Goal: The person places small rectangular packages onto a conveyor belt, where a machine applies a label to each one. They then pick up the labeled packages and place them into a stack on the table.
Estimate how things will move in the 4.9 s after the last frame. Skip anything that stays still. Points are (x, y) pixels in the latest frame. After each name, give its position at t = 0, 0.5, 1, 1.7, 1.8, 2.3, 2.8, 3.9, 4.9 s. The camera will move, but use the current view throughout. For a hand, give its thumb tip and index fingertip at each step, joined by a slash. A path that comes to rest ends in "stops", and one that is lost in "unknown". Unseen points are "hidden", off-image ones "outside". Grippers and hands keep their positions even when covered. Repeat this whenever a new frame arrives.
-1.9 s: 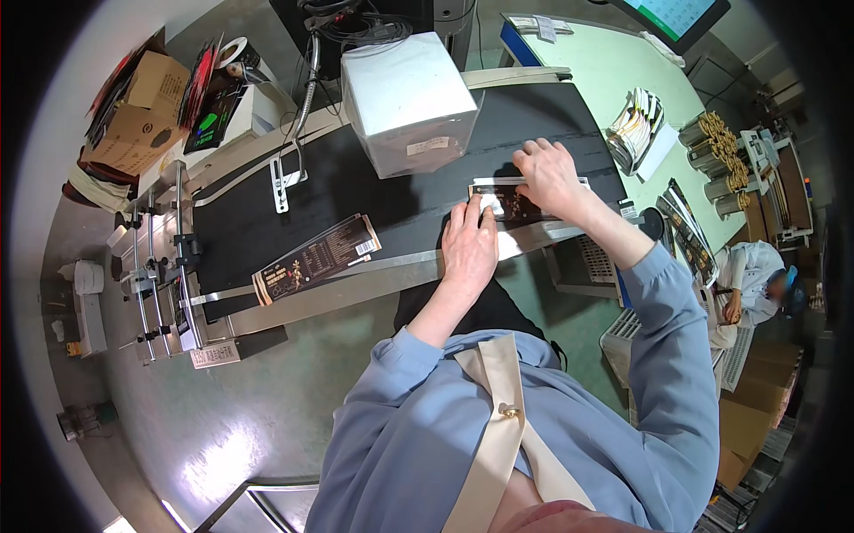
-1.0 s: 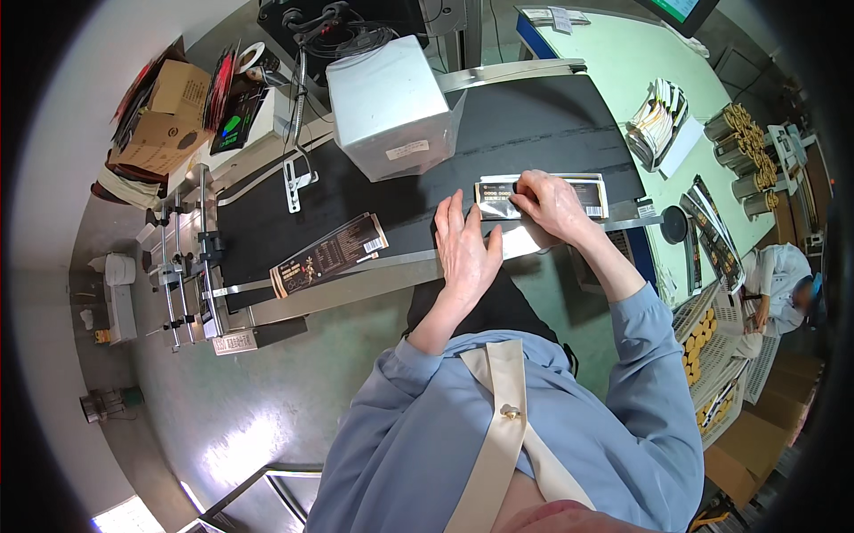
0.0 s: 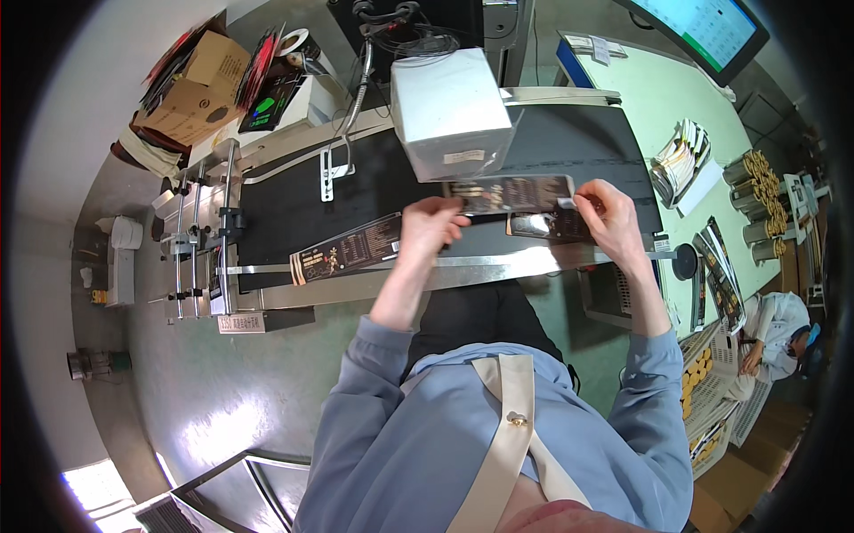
black and gold printed label: (508, 195) (451, 181) (432, 185) (423, 188) (423, 188) (424, 188) (423, 187) (425, 183) (415, 189)
left hand: (459, 199)/(460, 208) (403, 185)/(407, 195) (381, 193)/(385, 202) (371, 199)/(375, 207) stops
right hand: (580, 198)/(584, 195) (566, 207)/(569, 206) (570, 216)/(573, 214) (565, 217)/(570, 215) (566, 217)/(570, 215) (568, 217)/(571, 216) (567, 220)/(571, 217) (574, 224)/(576, 222) (662, 77)/(667, 67)

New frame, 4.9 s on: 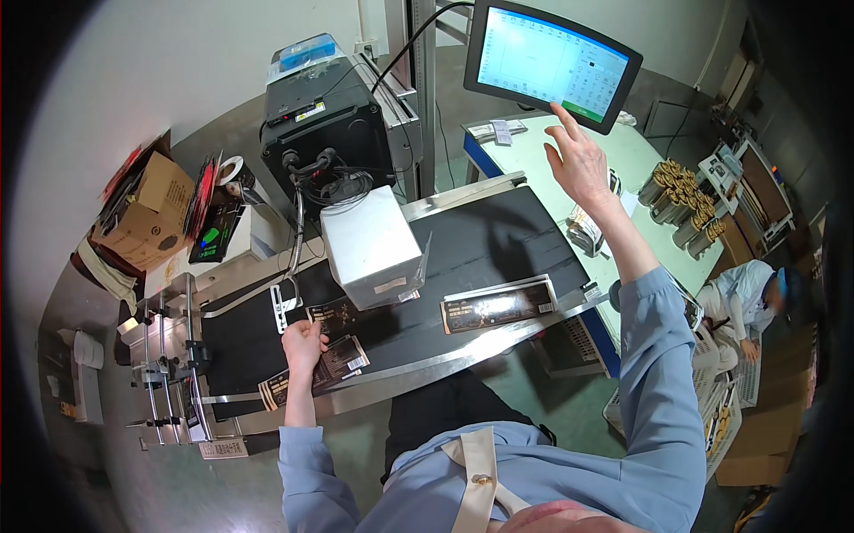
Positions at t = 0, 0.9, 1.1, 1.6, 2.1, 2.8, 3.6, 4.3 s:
black and gold printed label: (358, 309) (330, 358) (320, 375) stops
black and gold printed label: (499, 308) (499, 308) (499, 308) (499, 308) (499, 307) (419, 299) (363, 303) (365, 302)
left hand: (316, 323)/(321, 331) (290, 378)/(294, 385) (275, 396)/(270, 400) (446, 333)/(429, 321) (458, 327)/(441, 309) (371, 311)/(376, 324) (318, 316)/(321, 322) (319, 315)/(321, 321)
right hand: (551, 147)/(554, 136) (512, 295)/(511, 275) (508, 295)/(511, 279) (506, 305)/(518, 302) (504, 309)/(514, 304) (524, 292)/(528, 288) (515, 300)/(518, 294) (518, 301)/(521, 297)

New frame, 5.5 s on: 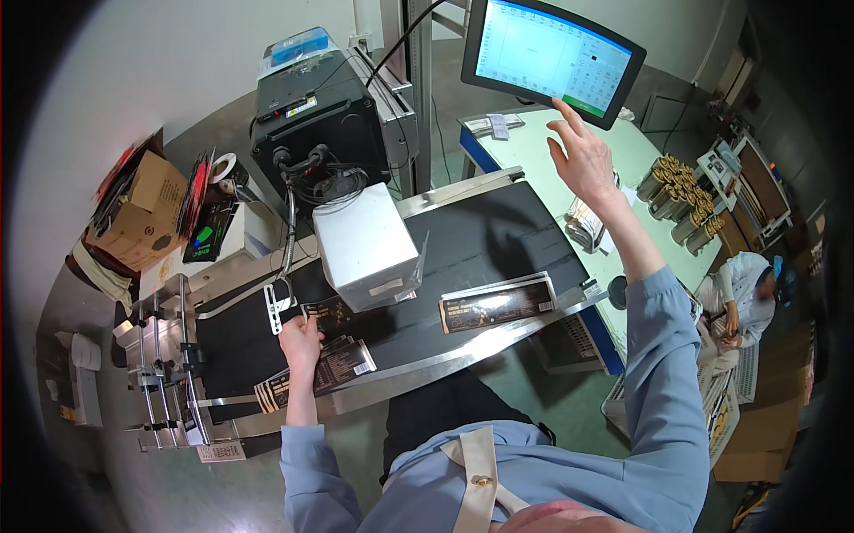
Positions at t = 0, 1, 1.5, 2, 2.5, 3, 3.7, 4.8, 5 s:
black and gold printed label: (355, 306) (317, 367) stops
black and gold printed label: (498, 306) (498, 306) (498, 306) (496, 307) (498, 306) (501, 307) (497, 304) (444, 300) (380, 303)
left hand: (311, 316)/(315, 327) (273, 390)/(273, 395) (445, 331)/(429, 317) (457, 328)/(441, 312) (450, 311)/(441, 311) (474, 321)/(456, 297) (464, 313)/(454, 296) (399, 299)/(403, 312) (337, 308)/(343, 324)
right hand: (554, 142)/(554, 130) (512, 295)/(518, 289) (507, 309)/(516, 306) (505, 311)/(515, 306) (505, 309)/(517, 306) (504, 308)/(515, 305) (505, 307)/(513, 304) (522, 297)/(527, 293) (521, 299)/(527, 295)

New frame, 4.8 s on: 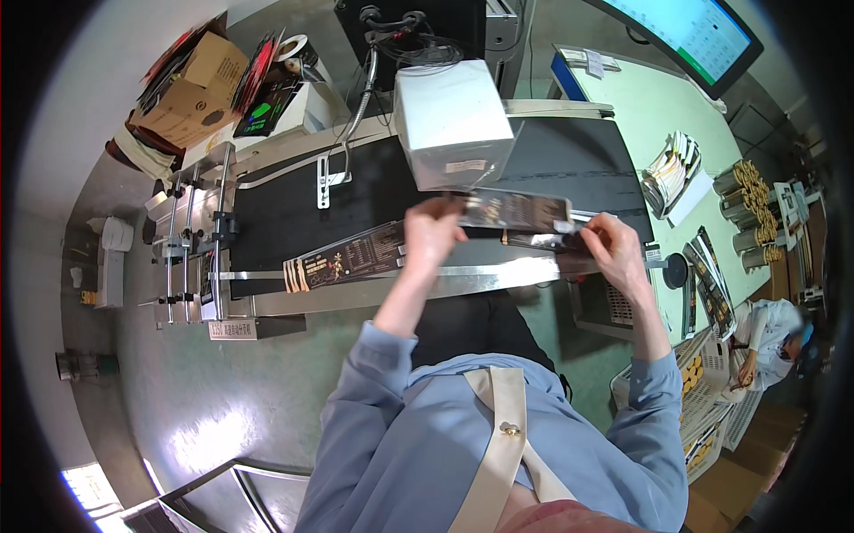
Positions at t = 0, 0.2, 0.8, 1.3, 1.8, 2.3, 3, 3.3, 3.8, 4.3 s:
black and gold printed label: (508, 211) (439, 199) (418, 192) (419, 193) (418, 193) (411, 195) (412, 199) (412, 200) (351, 258) (358, 255)
left hand: (461, 199)/(462, 214) (391, 196)/(393, 213) (365, 191)/(363, 206) (368, 193)/(364, 206) (367, 193)/(363, 206) (363, 195)/(358, 211) (364, 195)/(360, 212) (363, 198)/(360, 214) (297, 274)/(292, 280) (501, 239)/(489, 221)
right hand: (587, 233)/(593, 232) (586, 235)/(593, 233) (577, 239)/(583, 236) (578, 241)/(584, 238) (580, 238)/(585, 234) (639, 133)/(644, 124) (656, 95)/(664, 90) (642, 104)/(648, 90) (572, 233)/(583, 231) (564, 241)/(573, 240)

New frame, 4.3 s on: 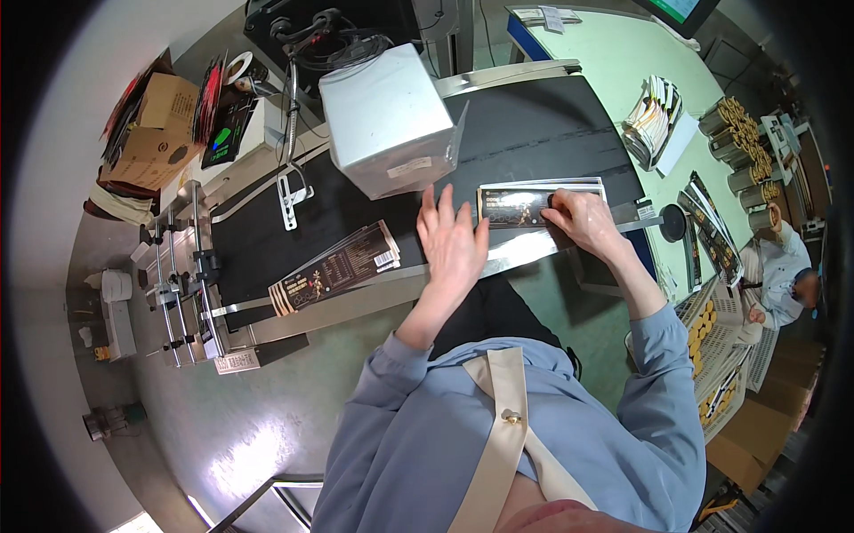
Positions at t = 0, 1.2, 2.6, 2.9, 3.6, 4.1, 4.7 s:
black and gold printed label: (540, 208) (390, 192) (391, 192) (391, 190) (382, 197) (384, 195) (380, 204)
left hand: (482, 223)/(466, 206) (338, 207)/(344, 216) (337, 206)/(341, 214) (338, 206)/(340, 213) (333, 210)/(337, 222) (335, 209)/(337, 220) (326, 222)/(333, 229)
right hand: (549, 214)/(559, 211) (552, 210)/(558, 207) (559, 205)/(565, 201) (563, 196)/(569, 193) (614, 89)/(618, 79) (623, 39)/(625, 29) (589, 88)/(591, 72)

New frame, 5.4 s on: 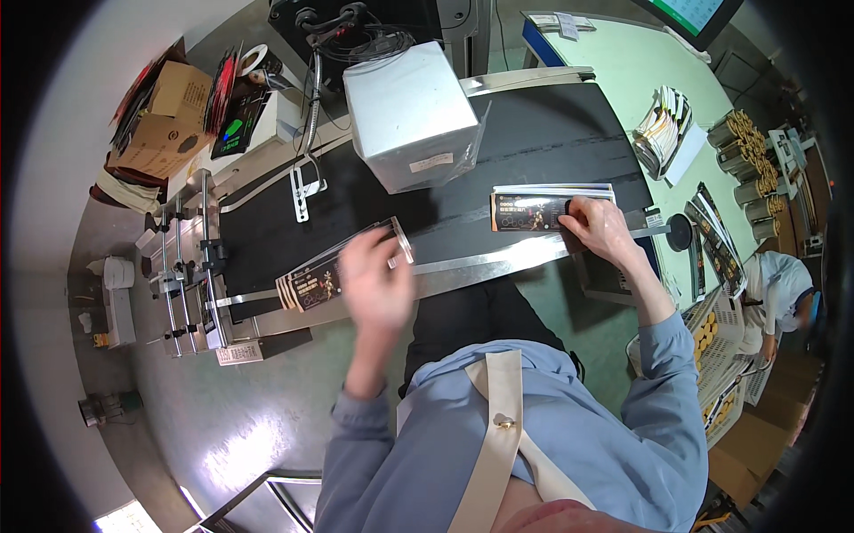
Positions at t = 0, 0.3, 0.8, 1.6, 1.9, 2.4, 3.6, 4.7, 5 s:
black and gold printed label: (551, 213) (554, 214) (556, 212) (403, 183) (401, 187) (400, 189) stops
left hand: (401, 253)/(390, 242) (503, 223)/(483, 203) (511, 213)/(502, 214) (351, 200)/(352, 212) (344, 201)/(343, 213) stops
right hand: (565, 219)/(576, 216) (562, 219)/(573, 215) (561, 217)/(572, 214) (571, 222)/(575, 213) (570, 223)/(574, 215) (569, 225)/(573, 217) (572, 221)/(575, 213) (622, 92)/(626, 71) (633, 55)/(635, 33)

